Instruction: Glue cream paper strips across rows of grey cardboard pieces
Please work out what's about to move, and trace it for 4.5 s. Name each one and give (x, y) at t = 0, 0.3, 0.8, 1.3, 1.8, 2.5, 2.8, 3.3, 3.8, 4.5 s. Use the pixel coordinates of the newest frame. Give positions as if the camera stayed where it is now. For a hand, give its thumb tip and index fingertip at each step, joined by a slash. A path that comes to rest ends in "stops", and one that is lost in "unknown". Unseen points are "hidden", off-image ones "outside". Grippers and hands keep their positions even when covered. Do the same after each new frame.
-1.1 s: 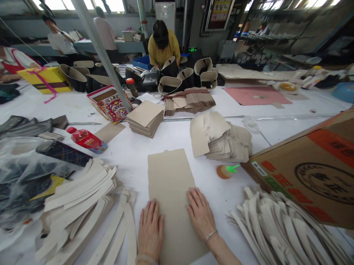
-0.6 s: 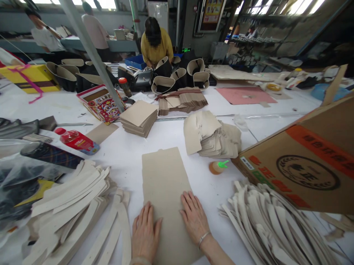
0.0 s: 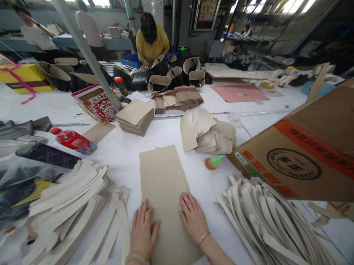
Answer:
small stack of grey cardboard sheets: (169, 230) (170, 234) (171, 239) (172, 242) (173, 245) (174, 246) (175, 251) (177, 263) outside outside
left hand: (156, 221)/(153, 211) (155, 223)/(153, 214) (153, 229)/(148, 212) (153, 231)/(149, 213) (152, 234)/(145, 215) (157, 237)/(153, 220) (157, 244)/(154, 225) (158, 253)/(155, 233) (158, 258)/(154, 236) (158, 262)/(155, 240)
right hand: (182, 213)/(180, 197) (182, 214)/(180, 199) (188, 213)/(187, 197) (186, 214)/(187, 198) (189, 214)/(190, 198) (186, 221)/(184, 204) (188, 226)/(185, 208) (191, 236)/(188, 216) (196, 236)/(195, 216) (194, 240)/(193, 219)

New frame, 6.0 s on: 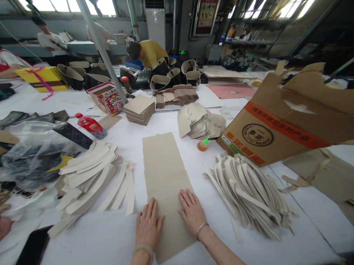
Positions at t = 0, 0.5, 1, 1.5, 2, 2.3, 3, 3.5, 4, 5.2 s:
small stack of grey cardboard sheets: (173, 226) (174, 230) (175, 236) (175, 240) (178, 240) (178, 241) (181, 255) (182, 260) outside outside
left hand: (159, 216)/(156, 202) (160, 220)/(157, 205) (161, 226)/(158, 210) (162, 228)/(158, 211) (158, 241)/(155, 223) (161, 240)/(158, 221) (164, 252)/(161, 233) (166, 259)/(164, 238) (165, 264)/(163, 243) outside/(163, 248)
right hand: (180, 211)/(179, 194) (182, 215)/(180, 197) (183, 220)/(182, 201) (184, 222)/(182, 203) (194, 219)/(193, 202) (190, 222)/(187, 205) (196, 235)/(191, 214) unknown

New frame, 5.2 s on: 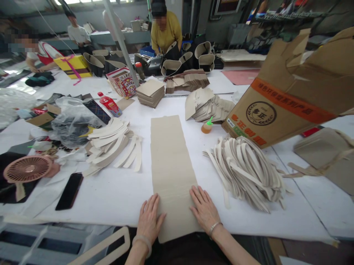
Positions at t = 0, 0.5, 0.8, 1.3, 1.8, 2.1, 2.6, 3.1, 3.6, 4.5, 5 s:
small stack of grey cardboard sheets: (176, 217) (178, 219) (177, 220) (178, 220) (178, 222) outside outside (147, 233) (126, 207) (102, 178) (102, 178)
left hand: (161, 213)/(160, 197) (162, 214)/(161, 198) (160, 214)/(163, 202) (161, 213)/(163, 200) (162, 216)/(164, 207) outside/(161, 261) outside/(170, 252) (124, 229)/(134, 218) unknown
right hand: (193, 207)/(190, 191) (193, 208)/(190, 191) (192, 207)/(190, 192) (190, 207)/(190, 194) (193, 210)/(191, 204) (213, 260)/(212, 258) (220, 248)/(209, 236) (166, 217)/(165, 214) (162, 204)/(167, 205) (188, 168)/(185, 168) (189, 165)/(191, 164)

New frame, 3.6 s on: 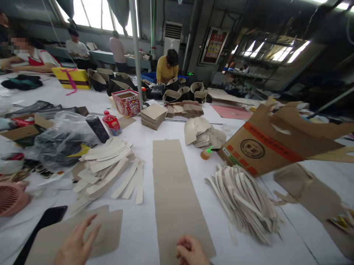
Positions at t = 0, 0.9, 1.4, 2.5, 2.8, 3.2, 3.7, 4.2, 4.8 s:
small stack of grey cardboard sheets: (145, 255) (109, 212) stops
right hand: (175, 247)/(179, 248) (195, 198)/(193, 199) (195, 195)/(197, 193) (189, 196)/(186, 193) (190, 196)/(188, 194) (193, 197)/(191, 194) (193, 197)/(192, 194) (194, 197)/(193, 194) (195, 195)/(194, 193)

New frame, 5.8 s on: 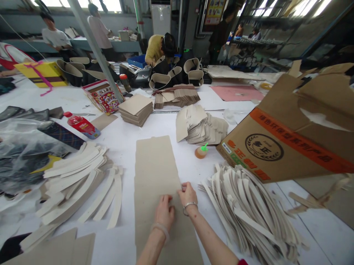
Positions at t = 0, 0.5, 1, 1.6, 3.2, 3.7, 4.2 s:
row of overlapping grey cardboard sheets: (159, 197) (159, 196) (159, 197) (158, 192) (157, 177) (158, 187) (158, 186)
left hand: (170, 208)/(173, 199) (171, 195)/(170, 197) (171, 195)/(171, 197) (169, 193)/(169, 185) (169, 175)/(167, 178) stops
right hand: (180, 191)/(181, 188) (176, 188)/(177, 190) (176, 188)/(177, 190) (178, 176)/(180, 175) (172, 174)/(173, 174) stops

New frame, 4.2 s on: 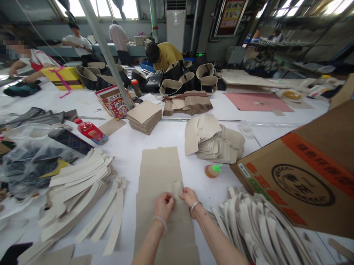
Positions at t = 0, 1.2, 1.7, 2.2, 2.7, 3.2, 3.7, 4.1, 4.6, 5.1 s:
row of overlapping grey cardboard sheets: (162, 208) (161, 187) (161, 181) (161, 184) (162, 185) (161, 185) (162, 186) (163, 189) stops
left hand: (173, 199)/(173, 200) (167, 181)/(171, 178) (169, 171)/(170, 168) (171, 168)/(171, 169) (171, 169)/(170, 169) (171, 168)/(171, 169) (168, 169)/(170, 168) (158, 171)/(159, 165) (149, 187)/(152, 175) (151, 184)/(149, 173)
right hand: (177, 196)/(179, 195) (182, 170)/(182, 167) (178, 168)/(179, 166) unknown

